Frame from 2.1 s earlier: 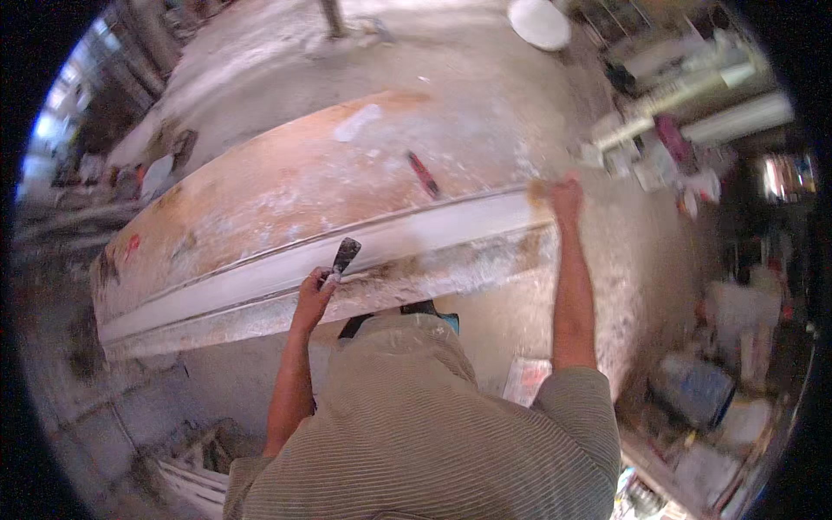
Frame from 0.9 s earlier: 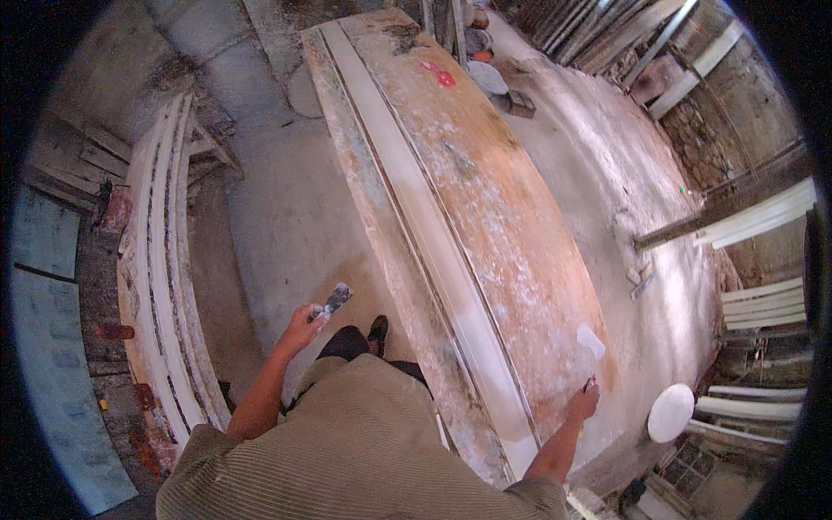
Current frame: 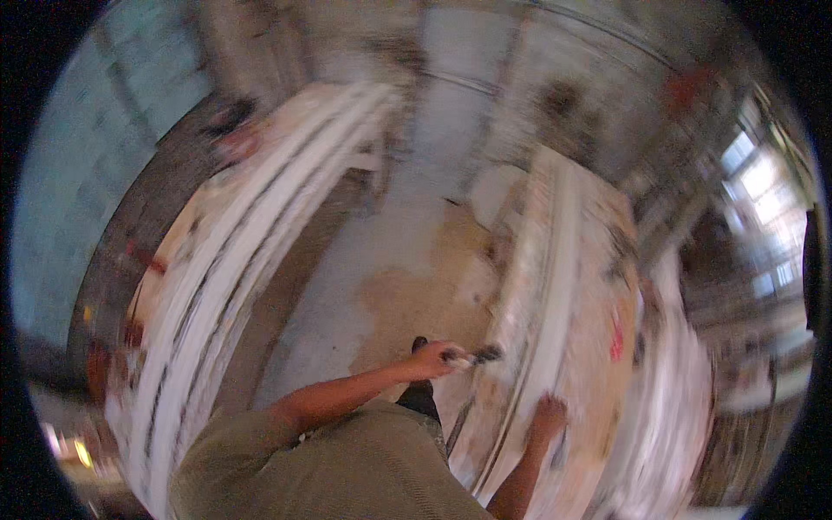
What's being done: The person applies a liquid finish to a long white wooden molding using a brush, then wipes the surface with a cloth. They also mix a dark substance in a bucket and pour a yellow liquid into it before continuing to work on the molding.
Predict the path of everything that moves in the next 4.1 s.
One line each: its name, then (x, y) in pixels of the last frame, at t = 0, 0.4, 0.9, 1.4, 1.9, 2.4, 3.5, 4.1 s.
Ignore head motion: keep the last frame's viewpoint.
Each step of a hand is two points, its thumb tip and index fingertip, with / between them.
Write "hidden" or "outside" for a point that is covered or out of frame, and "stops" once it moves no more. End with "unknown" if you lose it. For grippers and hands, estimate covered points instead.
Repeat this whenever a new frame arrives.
putty knife with dark blade: (474, 356) (544, 290) hidden hidden hidden hidden hidden hidden
bundle of black strips: hidden (217, 175) (217, 175) (217, 175) (217, 175) (217, 175) (226, 191) (236, 168)
left hand: (457, 372)/(462, 355) (528, 305)/(531, 278) (318, 287)/(320, 285) (248, 342)/(251, 338) (190, 351)/(193, 350) (201, 294)/(202, 298) (211, 293)/(214, 297) (216, 341)/(219, 341)
right hand: (544, 402)/(548, 398) (533, 278)/(528, 279) (480, 224)/(486, 220) (438, 214)/(447, 207) (290, 141)/(295, 133) (244, 182)/(238, 173) (238, 190)/(225, 180) (223, 168)/(223, 158)

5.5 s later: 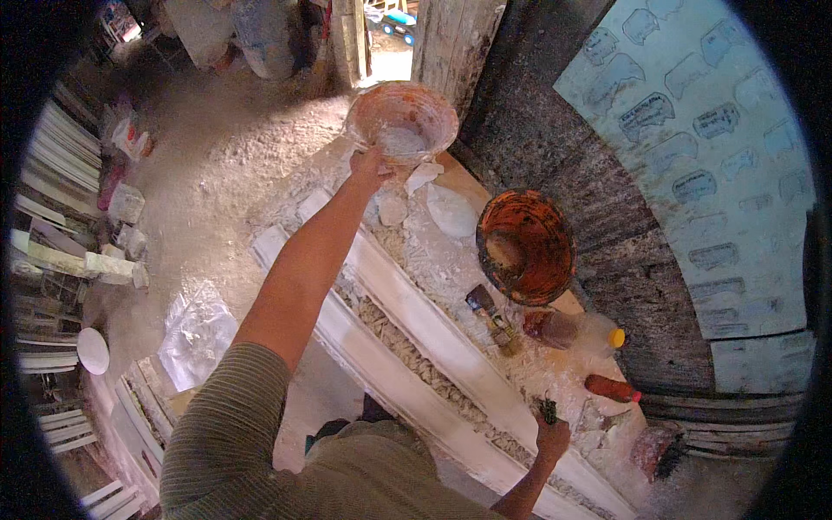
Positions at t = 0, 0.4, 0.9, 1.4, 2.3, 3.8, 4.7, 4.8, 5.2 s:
plaster-stained orange bucket: (402, 123) (362, 155) (248, 410) outside outside outside outside stops
bundle of black strips: (547, 411) (503, 368) (225, 387) outside outside outside outside outside outside
left hand: (384, 141)/(375, 148) (319, 202)/(317, 192) (242, 442)/(234, 429) outside outside outside outside outside outside
right hand: (548, 413)/(555, 421) (502, 379)/(511, 369) (257, 387)/(225, 358) outside outside outside outside outside outside

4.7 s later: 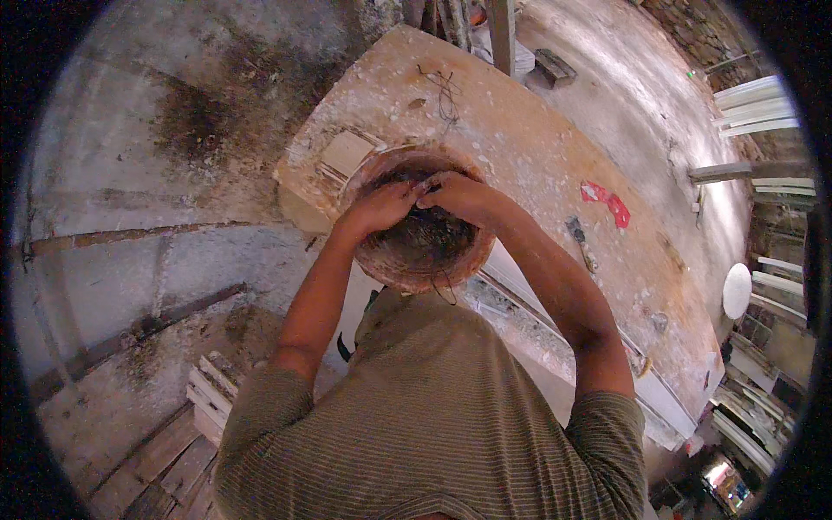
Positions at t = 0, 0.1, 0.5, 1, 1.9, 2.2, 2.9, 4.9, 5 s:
plaster-stained orange bucket: (417, 218) (417, 218) (418, 221) (508, 192) (564, 200) (567, 194) (558, 189) (671, 241) (675, 241)
bundle of black strips: (429, 234) (429, 234) (438, 222) (559, 204) (559, 204) (559, 204) (553, 204) (667, 254) (667, 254)
tangle of thin dark strings: (424, 195) (425, 201) (425, 233) (562, 210) (562, 210) (562, 210) hidden hidden hidden
loose loop of dark string: (442, 92) (442, 92) (442, 92) (442, 92) (438, 103) (450, 137) (548, 167) hidden hidden
left hand: (419, 194)/(415, 188) (417, 211)/(415, 203) (404, 231)/(408, 220) (497, 190)/(507, 184) (433, 106)/(426, 91) (448, 147)/(440, 126) (532, 212)/(542, 192) (574, 201)/(576, 185) (577, 243)/(591, 228)
right hand: (417, 204)/(420, 200) (427, 197)/(430, 189) (461, 176)/(476, 153) (565, 193)/(568, 185) (602, 209)/(607, 202) (605, 206)/(619, 203) (562, 225)/(571, 199) (689, 278)/(678, 274) (696, 272)/(682, 272)

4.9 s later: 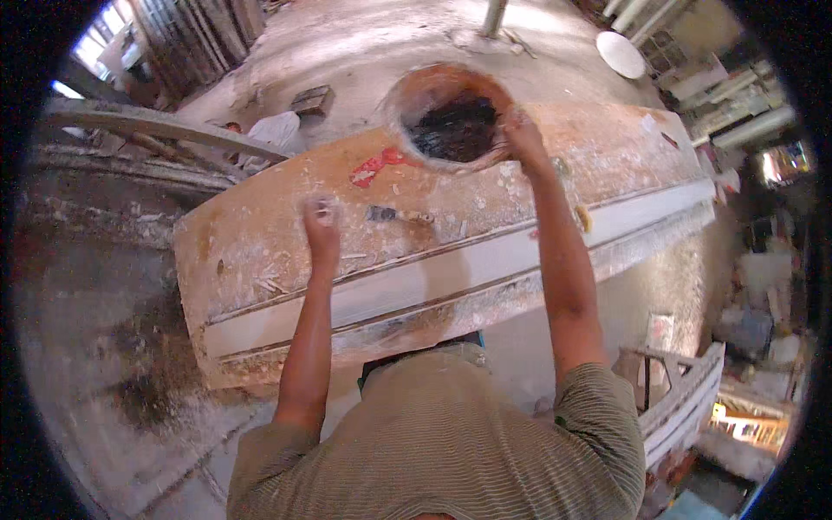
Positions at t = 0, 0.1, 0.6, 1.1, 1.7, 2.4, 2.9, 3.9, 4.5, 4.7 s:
putty knife with dark blade: (397, 214) (397, 214) (343, 180) (347, 179) (495, 253) (571, 196) (602, 195) (639, 236) (637, 286) (628, 303)
paintbrush with red-tipped handle: (576, 221) (576, 221) (576, 221) (577, 217) (549, 171) (535, 150) stops
red utility knife: (670, 140) (670, 140) (670, 140) (670, 140) (670, 140) (670, 140) (668, 125) (618, 130) (569, 121) (585, 121)
white plastic scraper template: (650, 126) (650, 126) (650, 126) (650, 126) (650, 126) (650, 126) (658, 129) (598, 141) (567, 141) (571, 135)
red plastic scraper template: (376, 166) (376, 166) (361, 171) (355, 179) (512, 231) (583, 185) (607, 176) (636, 214) (629, 262) (619, 278)
plaster-stained orange bucket: (450, 117) (465, 107) (458, 118) stops
left hand: (339, 209)/(328, 197) (391, 221)/(385, 200) (348, 186)/(336, 172) (356, 189)/(347, 182) (505, 245)/(484, 234) (577, 200)/(569, 194) (603, 191)/(597, 191) (632, 223)/(627, 227) (628, 273)/(619, 276) (619, 292)/(612, 297)
right hand: (506, 114)/(501, 124) (515, 99)/(511, 114) (542, 179)/(542, 178) (560, 232)/(547, 220) (530, 184)/(524, 177) (658, 140)/(659, 134) (653, 127)/(648, 119) (604, 148)/(592, 129) (562, 129)/(557, 109) (573, 139)/(566, 126)

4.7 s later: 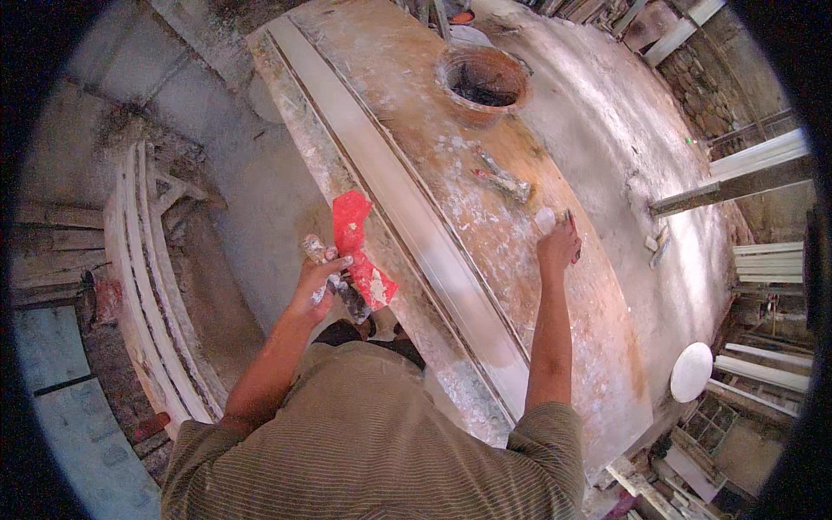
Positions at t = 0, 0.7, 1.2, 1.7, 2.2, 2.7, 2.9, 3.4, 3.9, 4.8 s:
putty knife with dark blade: (334, 277) (262, 284) (262, 248) (248, 276) (199, 389) (182, 421) (176, 412) (146, 377) (139, 358) (155, 382)
white plastic scraper template: (546, 222) (554, 237) hidden hidden hidden hidden hidden hidden hidden hidden
red plastic scraper template: (360, 250) (278, 260) (278, 216) (243, 241) (169, 324) (87, 312) (91, 300) (101, 297) (94, 303) (94, 303)
lump of white plaster scraps: hidden hidden hidden hidden (140, 358) (140, 358) (140, 358) (140, 358) (140, 358) (161, 393)
left hand: (346, 261)/(338, 253) (270, 269)/(264, 260) (274, 225)/(270, 219) (249, 260)/(246, 256) (194, 391)/(194, 388) (178, 421)/(179, 421) (172, 415)/(175, 416) (143, 379)/(146, 379) (139, 365)/(141, 364) (150, 386)/(148, 394)
right hand: (543, 228)/(554, 217) (511, 178)/(515, 167) (503, 158)/(501, 146) (262, 254)/(255, 238) (180, 322)/(174, 317) (89, 302)/(86, 296) (91, 295)/(90, 290) (98, 289)/(99, 286) (132, 332)/(127, 335) (149, 372)/(151, 376)

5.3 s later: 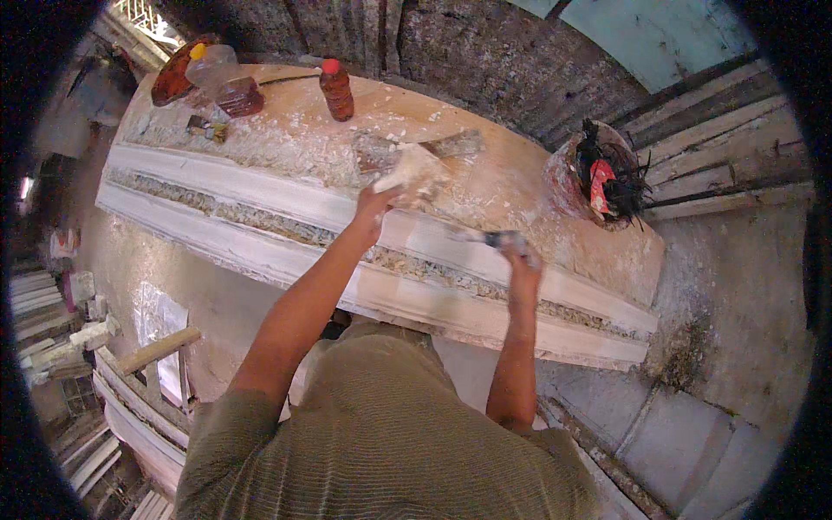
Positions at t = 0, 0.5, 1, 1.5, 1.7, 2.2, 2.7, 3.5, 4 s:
putty knife with dark blade: (497, 239) (541, 285) (504, 200) (486, 187) (479, 185) (506, 178) (508, 223) (605, 206) (490, 188)
lump of white plaster scraps: (415, 174) (442, 200) (445, 181) (442, 182) (437, 173) (433, 175) (494, 199) (588, 186) (595, 186)
long plaster-caked metal scraper plate: (419, 149) (419, 149) (419, 149) (419, 149) (419, 149) (419, 149) (419, 149) (425, 127) (461, 128)
left hand: (400, 192)/(398, 182) (445, 214)/(444, 184) (436, 193)/(435, 174) (440, 204)/(431, 189) (439, 192)/(430, 178) (432, 180)/(424, 164) (487, 187)/(495, 193) (412, 162)/(405, 143) (463, 143)/(472, 147)
right hand: (508, 243)/(508, 238) (549, 263)/(551, 266) (492, 204)/(502, 206) (473, 198)/(492, 196) (464, 197)/(488, 189) (490, 176)/(501, 173) (505, 199)/(504, 197) (594, 179)/(609, 182) (471, 193)/(491, 165)

